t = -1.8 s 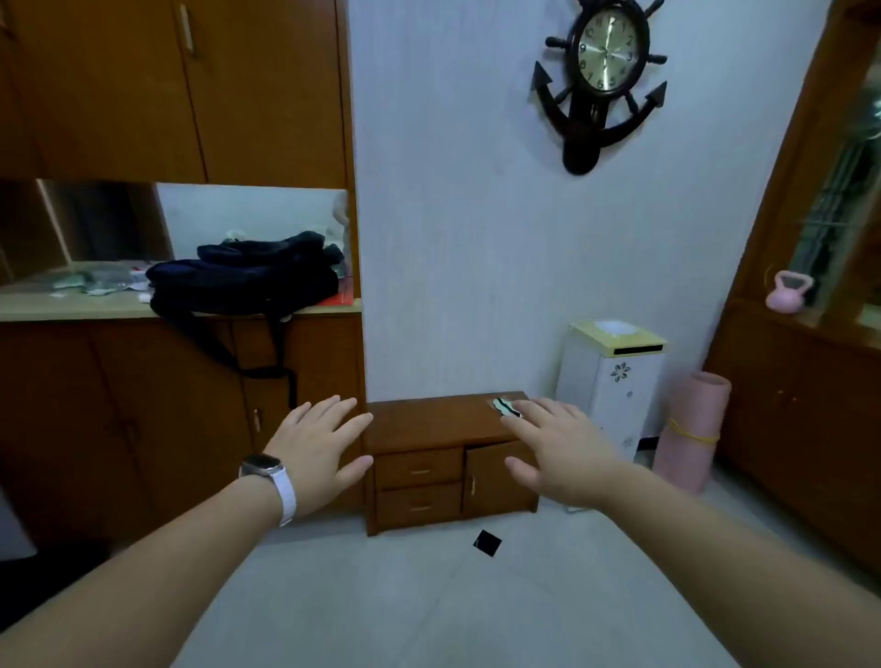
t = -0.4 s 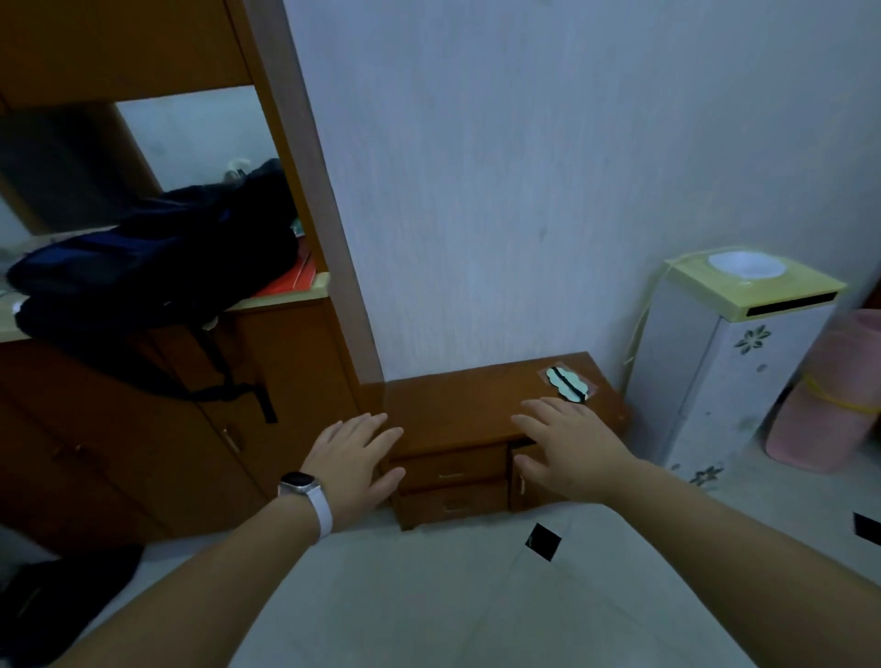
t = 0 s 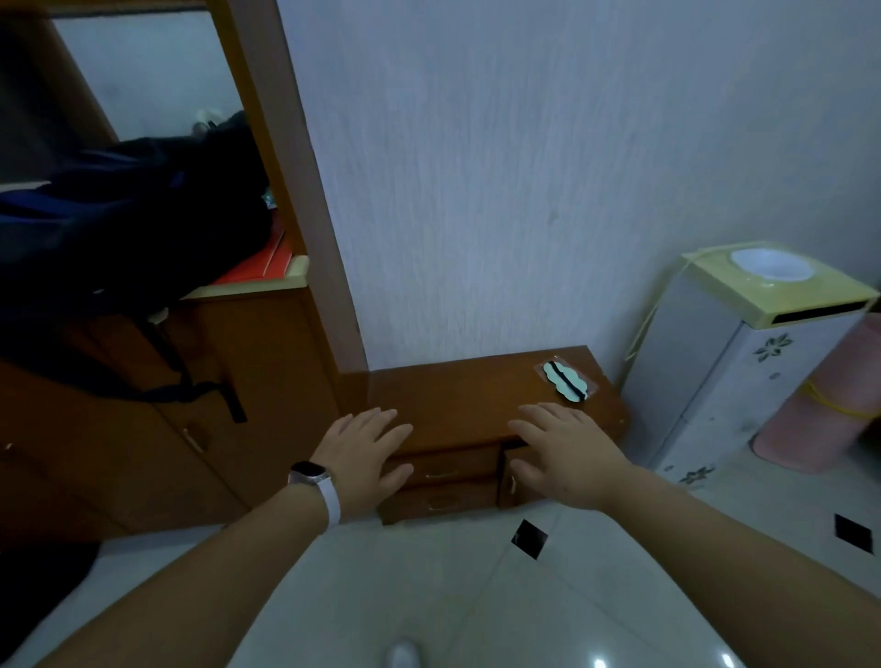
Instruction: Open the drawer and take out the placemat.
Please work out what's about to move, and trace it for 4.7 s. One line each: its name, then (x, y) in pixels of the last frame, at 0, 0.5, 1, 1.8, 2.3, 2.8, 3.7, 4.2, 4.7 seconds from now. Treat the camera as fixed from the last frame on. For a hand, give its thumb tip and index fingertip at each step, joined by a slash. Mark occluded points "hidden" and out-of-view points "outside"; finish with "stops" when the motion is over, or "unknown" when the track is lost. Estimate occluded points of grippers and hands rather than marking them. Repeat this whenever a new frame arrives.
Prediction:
wooden drawer with brass handle: (445, 467) (445, 467) (445, 467) (452, 462) (451, 468) (448, 501) stops
left hand: (409, 462)/(409, 421) (393, 425)/(397, 405) (416, 442)/(415, 426) (429, 451)/(427, 429) (429, 450)/(428, 428) (429, 452)/(428, 428) (429, 454)/(429, 429) (431, 499)/(435, 478) (435, 512)/(434, 492)
right hand: (512, 459)/(508, 422) (458, 420)/(463, 405) (446, 455)/(449, 446) (430, 485)/(430, 474) (433, 498)/(431, 490) (444, 548)/(444, 537) (443, 505)/(439, 497) (481, 497)/(478, 482) (476, 505)/(471, 486)

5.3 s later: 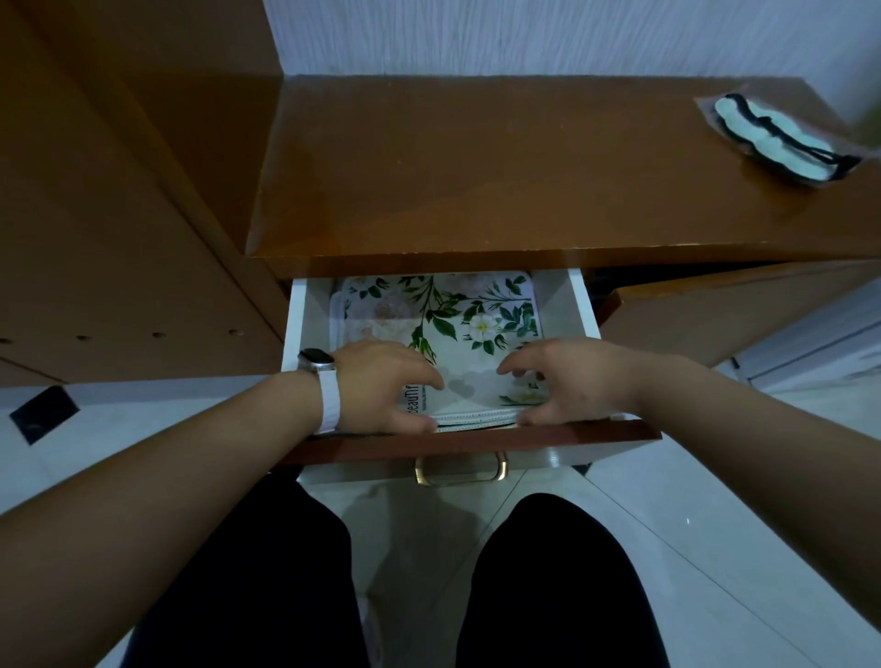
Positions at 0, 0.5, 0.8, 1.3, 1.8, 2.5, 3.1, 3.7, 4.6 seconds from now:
white floral 'Beautiful' placemat: (447, 351) (443, 348) (442, 345) (442, 339) (446, 335) (479, 355) (463, 397) (455, 398) (576, 72)
pink floral placemat stack: hidden hidden hidden hidden hidden (478, 391) (462, 492) (451, 502) (555, 514)
left hand: (438, 424)/(444, 383) (442, 423)/(464, 390) (442, 416)/(474, 388) (496, 417)/(501, 396) (486, 394)/(493, 379) (409, 411)/(409, 392) (387, 418)/(370, 427) (327, 425)/(285, 450) (138, 196)/(140, 244)
right hand: (513, 416)/(490, 362) (514, 408)/(499, 365) (514, 405)/(500, 364) (514, 403)/(505, 369) (521, 409)/(515, 394) (551, 390)/(548, 375) (560, 413)/(577, 429) (559, 403)/(601, 401) (804, 308)/(820, 312)

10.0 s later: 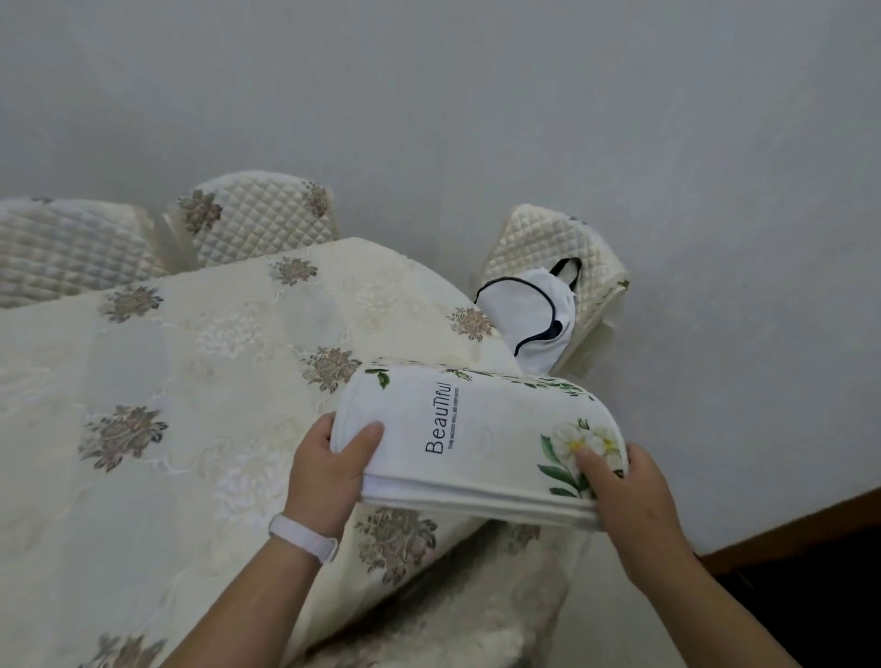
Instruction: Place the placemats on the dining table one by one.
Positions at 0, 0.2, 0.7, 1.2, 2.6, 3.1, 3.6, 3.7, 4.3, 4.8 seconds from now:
white floral 'Beautiful' placemat: (479, 426) (473, 378) (473, 327) (457, 386) (443, 385) (366, 477) outside outside hidden outside
pink floral placemat stack: (475, 504) (464, 471) (434, 431) (449, 507) (434, 388) (434, 388) (434, 388) (434, 388) hidden hidden
left hand: (375, 425)/(366, 420) (384, 386)/(373, 385) (411, 349)/(398, 349) (403, 439)/(398, 445) (388, 417)/(388, 417) (292, 558)/(288, 546) outside outside unknown
right hand: (581, 452)/(591, 460) (560, 399)/(568, 405) (526, 344)/(534, 343) (518, 417)/(524, 415) (489, 386)/(482, 370) (423, 451)/(406, 425) outside outside outside outside

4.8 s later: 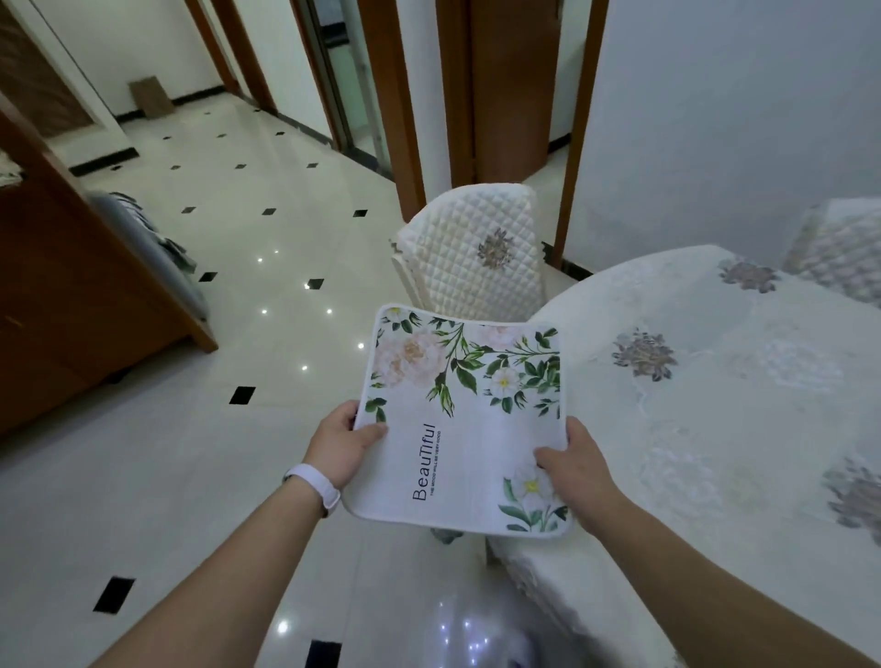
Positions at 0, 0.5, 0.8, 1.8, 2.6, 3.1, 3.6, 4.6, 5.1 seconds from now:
white floral 'Beautiful' placemat: (461, 416) (558, 372) (567, 333) (623, 341) (622, 351) stops
left hand: (381, 427)/(384, 416) (492, 352)/(498, 343) (516, 308)/(523, 302) (565, 313)/(569, 310) (636, 314)/(652, 306) (650, 305)/(653, 287) (608, 326)/(615, 305) (521, 337)/(535, 318) (529, 340)/(551, 333)
right hand: (541, 453)/(541, 429) (622, 425)/(628, 408) (619, 384)/(625, 373) (674, 382)/(682, 377) (632, 322)/(647, 314) (684, 324)/(715, 323) (644, 350)/(676, 347) (635, 439)/(669, 448) (620, 421)/(652, 426)

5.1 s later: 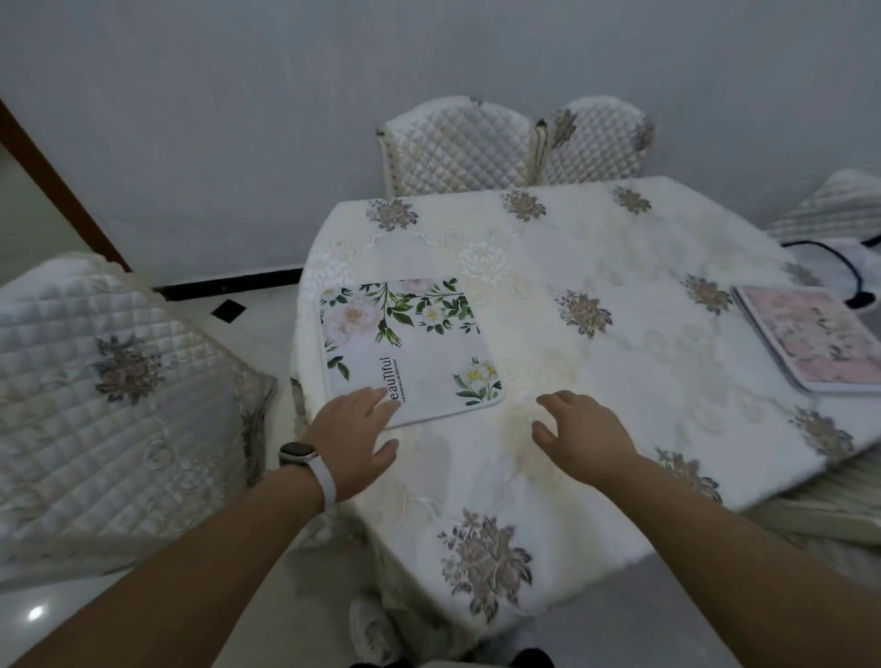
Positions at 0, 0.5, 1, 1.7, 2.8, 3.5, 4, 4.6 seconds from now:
left hand: (393, 444)/(389, 410) (558, 471)/(550, 426) outside outside outside outside outside (819, 347)/(793, 337)
right hand: (534, 421)/(538, 397) (683, 479)/(679, 448) outside outside outside outside outside outside

